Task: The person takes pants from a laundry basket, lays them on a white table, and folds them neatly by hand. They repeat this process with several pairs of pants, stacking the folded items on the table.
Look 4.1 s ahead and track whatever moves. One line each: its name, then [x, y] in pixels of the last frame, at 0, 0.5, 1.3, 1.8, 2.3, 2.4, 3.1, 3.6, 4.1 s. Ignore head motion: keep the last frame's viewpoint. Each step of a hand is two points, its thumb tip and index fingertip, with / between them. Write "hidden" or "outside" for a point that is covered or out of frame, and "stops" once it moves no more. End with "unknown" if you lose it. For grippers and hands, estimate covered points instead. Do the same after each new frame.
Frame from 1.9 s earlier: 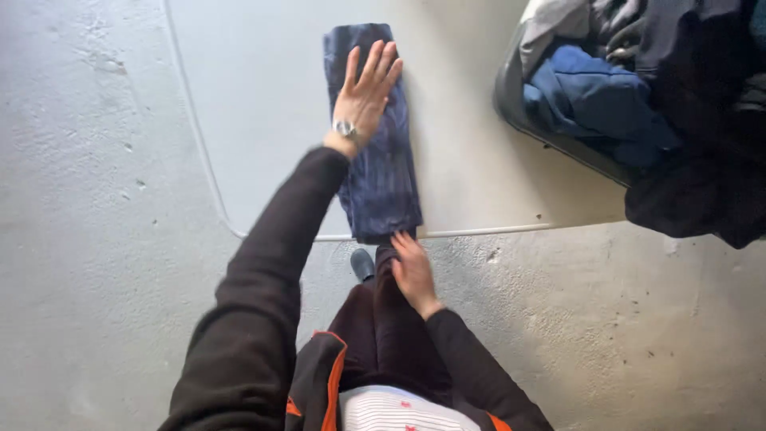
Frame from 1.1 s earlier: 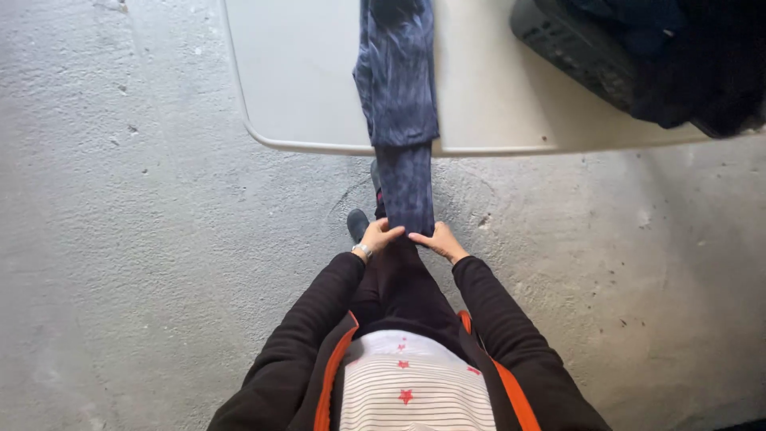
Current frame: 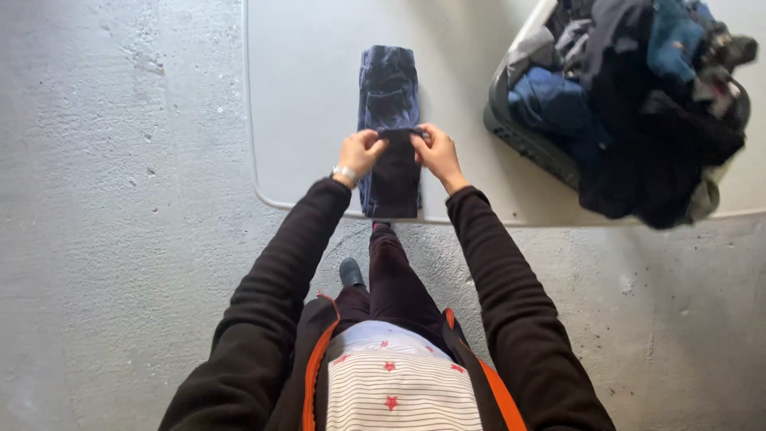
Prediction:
blue-grey pants: [390, 134] [386, 146] [389, 147] [389, 159] [392, 181] [394, 167] [394, 148] [392, 161] [398, 165]
left hand: [386, 146]/[382, 140] [387, 137]/[384, 133] [388, 163]/[392, 144] [380, 234]/[380, 225] [377, 198]/[375, 188] [374, 153]/[372, 146] [385, 148]/[386, 122] [385, 142]/[375, 117] [378, 123]/[368, 130]
right hand: [412, 140]/[410, 135] [402, 141]/[405, 132] [377, 241]/[380, 211] [400, 244]/[393, 209] [412, 221]/[415, 205] [416, 180]/[424, 164] [377, 142]/[384, 117] [408, 147]/[417, 132] [426, 125]/[428, 130]

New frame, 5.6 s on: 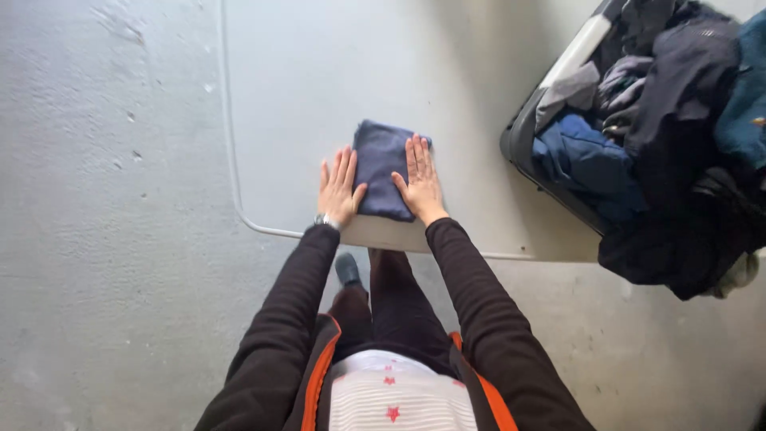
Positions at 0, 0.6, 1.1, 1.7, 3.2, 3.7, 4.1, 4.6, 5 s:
blue-grey pants: [387, 170] [408, 155] [374, 113] [311, 40] [367, 90] stops
teal sock: [746, 126] [746, 126] [746, 126] [746, 126] [746, 126] [746, 126] outside outside outside
left hand: [370, 182]/[356, 151] [391, 191]/[404, 172] [366, 165]/[372, 137] [336, 127]/[341, 83] [602, 236]/[614, 237] [731, 197]/[758, 190] [749, 135]/outside outside [736, 229]/outside
right hand: [391, 171]/[407, 139] [423, 195]/[434, 187] [383, 125]/[375, 121] [377, 108]/[386, 104] outside outside outside outside outside

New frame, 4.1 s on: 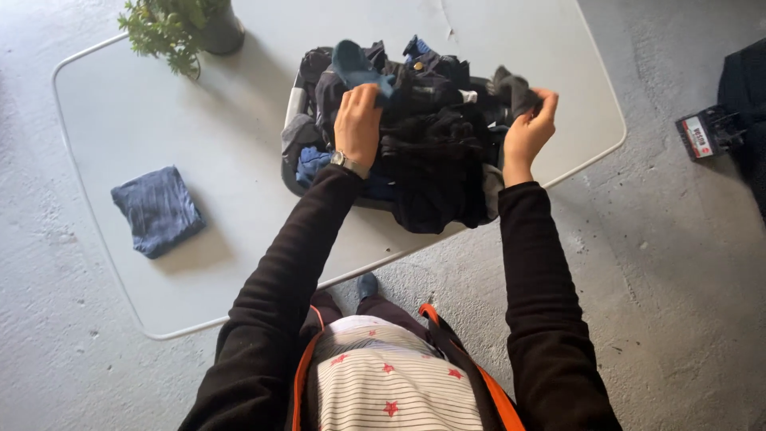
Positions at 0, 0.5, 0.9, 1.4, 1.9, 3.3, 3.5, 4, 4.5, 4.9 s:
black pants: [429, 138] [429, 138] [475, 124] [365, 50] [158, 164] hidden hidden outside outside outside
teal sock: [358, 69] [496, 101] [503, 90] [471, 89] stops
dark grey sock: [512, 93] [517, 151] hidden hidden hidden hidden hidden hidden hidden hidden
left hand: [381, 108]/[382, 92] [504, 133]/[509, 125] [446, 166]/[440, 117] [292, 78]/[271, 58] [172, 95]/[146, 54] outside/[52, 406] outside/[71, 410] outside outside outside
right hand: [532, 106]/[532, 89] [524, 130]/[521, 114] [511, 107]/[505, 95] [502, 95]/[502, 84] [357, 130]/[377, 82] [141, 406]/[120, 364] outside outside outside outside

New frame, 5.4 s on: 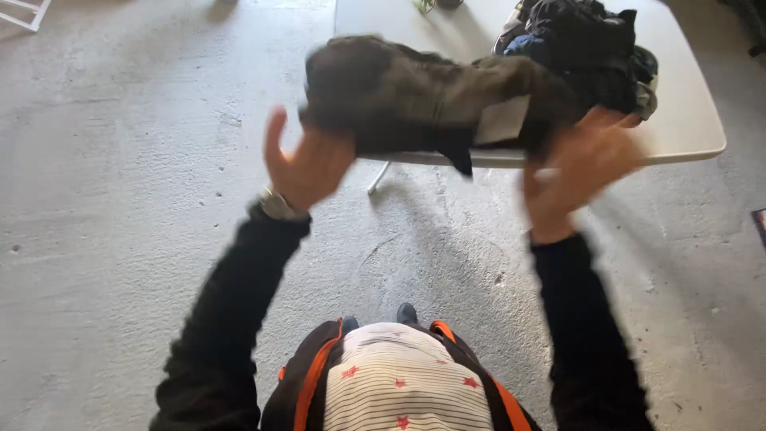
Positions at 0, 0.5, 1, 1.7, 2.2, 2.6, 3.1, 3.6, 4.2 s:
black pants: [431, 102] [393, 250] [396, 177] [394, 76] [390, 185] [399, 91] [379, 114] [417, 128] [457, 65]
left hand: [288, 108]/[330, 99] [360, 232]/[350, 211] [351, 227]/[356, 212] [338, 142]/[342, 124] [349, 127]/[331, 107] [350, 44]/[321, 36] [358, 17]/[399, 4] [373, 179]/[384, 153] [390, 94]/[393, 98]
right hand: [524, 144]/[541, 127] [433, 224]/[443, 213] [439, 236]/[437, 225] [459, 155]/[460, 136] [456, 121]/[479, 111] [472, 56]/[498, 41] [386, 58]/[439, 12] [453, 64]/[468, 38] [509, 41]/outside

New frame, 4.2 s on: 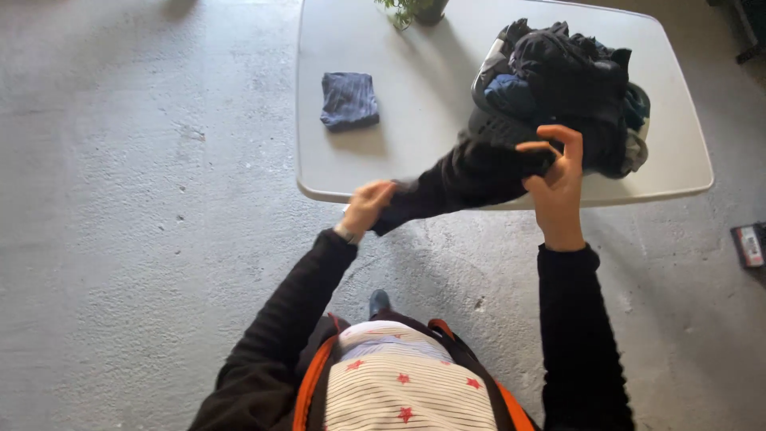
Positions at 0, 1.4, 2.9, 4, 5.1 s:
black pants: [461, 177] [405, 169] [402, 166] [398, 155] [398, 166]
left hand: [385, 183]/[388, 185] [385, 167]/[388, 156] [394, 172]/[388, 152] [390, 185]/[392, 168] [394, 205]/[381, 183]
right hand: [522, 185]/[546, 141] [430, 140]/[437, 123] [429, 139]/[433, 141] [381, 172]/[390, 152] [390, 163]/[377, 149]

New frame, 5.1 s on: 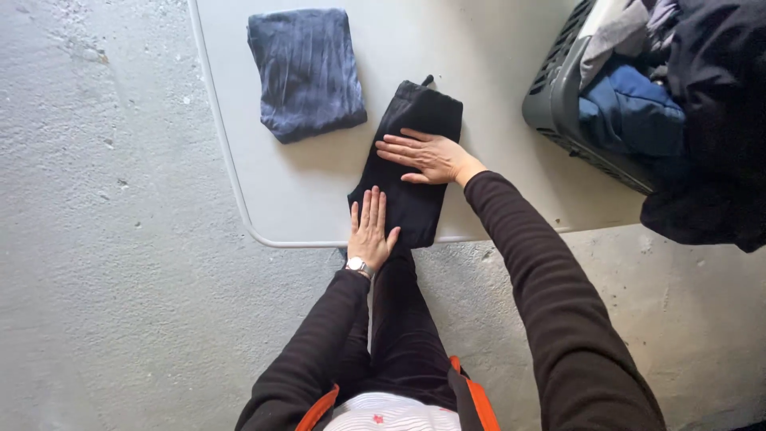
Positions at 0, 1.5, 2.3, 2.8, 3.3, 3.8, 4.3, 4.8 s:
black pants: [409, 174] [406, 172] [420, 177] [409, 193] [403, 209] [409, 237] [425, 198] [424, 156]
left hand: [400, 228]/[383, 195] [377, 261]/[374, 246] [400, 273]/[385, 264] [389, 296]/[381, 293] [380, 326]/[375, 319] [383, 343]/[380, 326] [392, 292]/[393, 287] [419, 138]/[413, 130]
right hand: [398, 180]/[377, 150] [431, 233]/[434, 226] [425, 260]/[438, 250] [406, 295]/[415, 286] [398, 330]/[407, 318] [414, 340]/[420, 325] [436, 300]/[436, 296] [453, 148]/[457, 144]

